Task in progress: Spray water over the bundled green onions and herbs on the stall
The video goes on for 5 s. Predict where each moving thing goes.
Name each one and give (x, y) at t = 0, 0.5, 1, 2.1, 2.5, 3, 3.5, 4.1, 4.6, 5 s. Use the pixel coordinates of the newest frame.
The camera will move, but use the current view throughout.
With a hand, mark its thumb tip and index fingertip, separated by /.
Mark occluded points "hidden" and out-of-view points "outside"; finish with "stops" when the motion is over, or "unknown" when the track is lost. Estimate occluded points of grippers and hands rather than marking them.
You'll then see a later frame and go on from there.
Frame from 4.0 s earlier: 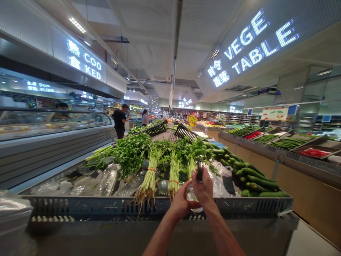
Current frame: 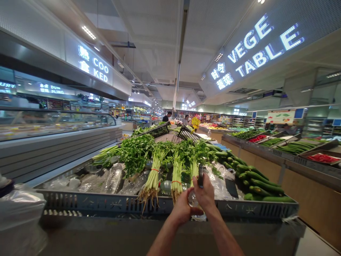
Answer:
clear spray bottle with black nozzle: (197, 197) (194, 196) (185, 194) (186, 194) (188, 196) (189, 197) (190, 196) (194, 195) (199, 194) (200, 186)
left hand: (203, 215)/(197, 189) (201, 214)/(195, 188) (190, 210)/(187, 186) (192, 211)/(188, 187) (194, 213)/(190, 188) (194, 215)/(193, 188) (195, 213)/(192, 186) (199, 212)/(196, 187) (205, 212)/(201, 185) (208, 201)/(203, 182)
right hand: (195, 176)/(197, 176) (190, 176)/(193, 173) (182, 173)/(185, 171) (183, 173)/(186, 173) (182, 178)/(186, 173) (186, 178)/(187, 173) (187, 177)/(188, 174) (191, 176)/(192, 174) (197, 176)/(199, 172) (198, 171)/(199, 169)

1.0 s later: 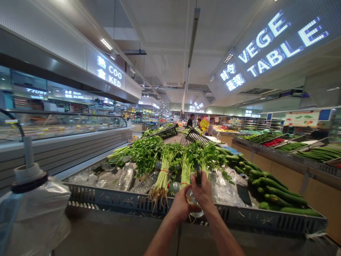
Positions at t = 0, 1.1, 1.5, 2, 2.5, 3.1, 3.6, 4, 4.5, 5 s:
clear spray bottle with black nozzle: (195, 195) (196, 195) (198, 198) (199, 198) (200, 197) (204, 197) (210, 197) (210, 189) (210, 190) (198, 194)
left hand: (201, 212)/(197, 187) (202, 213)/(198, 188) (204, 215)/(200, 190) (205, 217)/(203, 190) (206, 215)/(202, 188) (210, 214)/(206, 189) (216, 215)/(211, 188) (219, 204)/(213, 185) (218, 205)/(212, 187) (203, 212)/(199, 189)
right hand: (192, 174)/(195, 172) (193, 175)/(196, 174) (192, 180)/(196, 175) (196, 179)/(197, 174) (197, 179)/(198, 175) (201, 178)/(202, 176) (207, 178)/(209, 174) (208, 173)/(209, 171) (207, 174)/(209, 171) (195, 177)/(195, 175)

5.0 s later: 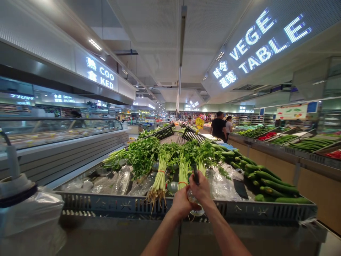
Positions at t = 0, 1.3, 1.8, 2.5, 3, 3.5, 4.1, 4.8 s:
clear spray bottle with black nozzle: (194, 193) (195, 196) (181, 198) (176, 193) (177, 191) (176, 194) (179, 192) (197, 195)
left hand: (201, 210)/(196, 188) (201, 212)/(195, 189) (187, 216)/(182, 195) (180, 208)/(176, 188) (182, 205)/(178, 186) (181, 210)/(177, 189) (183, 208)/(179, 187) (203, 213)/(199, 191)
right hand: (191, 176)/(191, 174) (192, 177)/(193, 174) (178, 180)/(178, 179) (172, 174)/(174, 172) (173, 173)/(175, 170) (171, 174)/(173, 173) (175, 173)/(178, 171) (192, 176)/(195, 173)

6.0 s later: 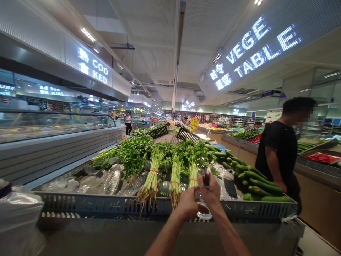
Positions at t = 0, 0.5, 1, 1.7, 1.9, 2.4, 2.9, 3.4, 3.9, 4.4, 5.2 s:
clear spray bottle with black nozzle: (203, 196) (200, 195) (202, 196) (200, 196) (200, 196) (194, 196) (186, 195) (184, 194) stops
left hand: (209, 212)/(203, 190) (206, 211)/(201, 190) (207, 213)/(201, 189) (205, 212)/(199, 188) (205, 212)/(199, 188) (199, 212)/(195, 189) (190, 211)/(188, 190) (189, 211)/(186, 190) stops
right hand: (199, 174)/(202, 176) (194, 178)/(199, 173) (200, 176)/(202, 176) (197, 175)/(199, 174) (197, 175)/(200, 174) (190, 175)/(192, 174) (183, 174)/(185, 174) (180, 174)/(183, 175) stops

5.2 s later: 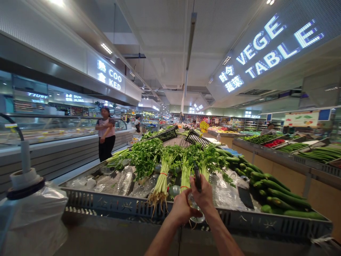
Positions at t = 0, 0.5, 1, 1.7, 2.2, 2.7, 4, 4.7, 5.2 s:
clear spray bottle with black nozzle: (196, 198) (203, 199) (211, 203) (215, 203) (215, 202) (214, 201) (208, 198) (211, 200) (211, 198)
left hand: (202, 216)/(197, 193) (208, 218)/(203, 191) (218, 222)/(211, 193) (220, 220)/(213, 193) (223, 219)/(215, 193) (219, 219)/(214, 192) (213, 214)/(209, 190) (216, 216)/(212, 192) (218, 216)/(213, 191)
right hand: (191, 177)/(193, 179) (199, 178)/(201, 179) (208, 180)/(211, 182) (210, 179)/(213, 179) (211, 178)/(214, 180) (209, 178)/(213, 178) (203, 178)/(206, 174) (208, 179)/(211, 176) (207, 177)/(211, 176)

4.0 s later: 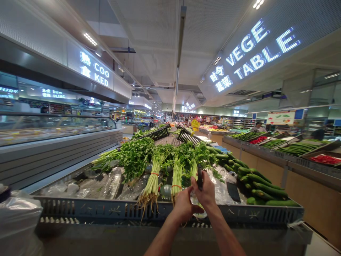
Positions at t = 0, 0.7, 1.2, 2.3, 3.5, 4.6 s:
left hand: (202, 212)/(199, 188) (206, 214)/(202, 190) (207, 214)/(203, 189) (209, 213)/(204, 190) (207, 211)/(203, 189) (197, 211)/(195, 189)

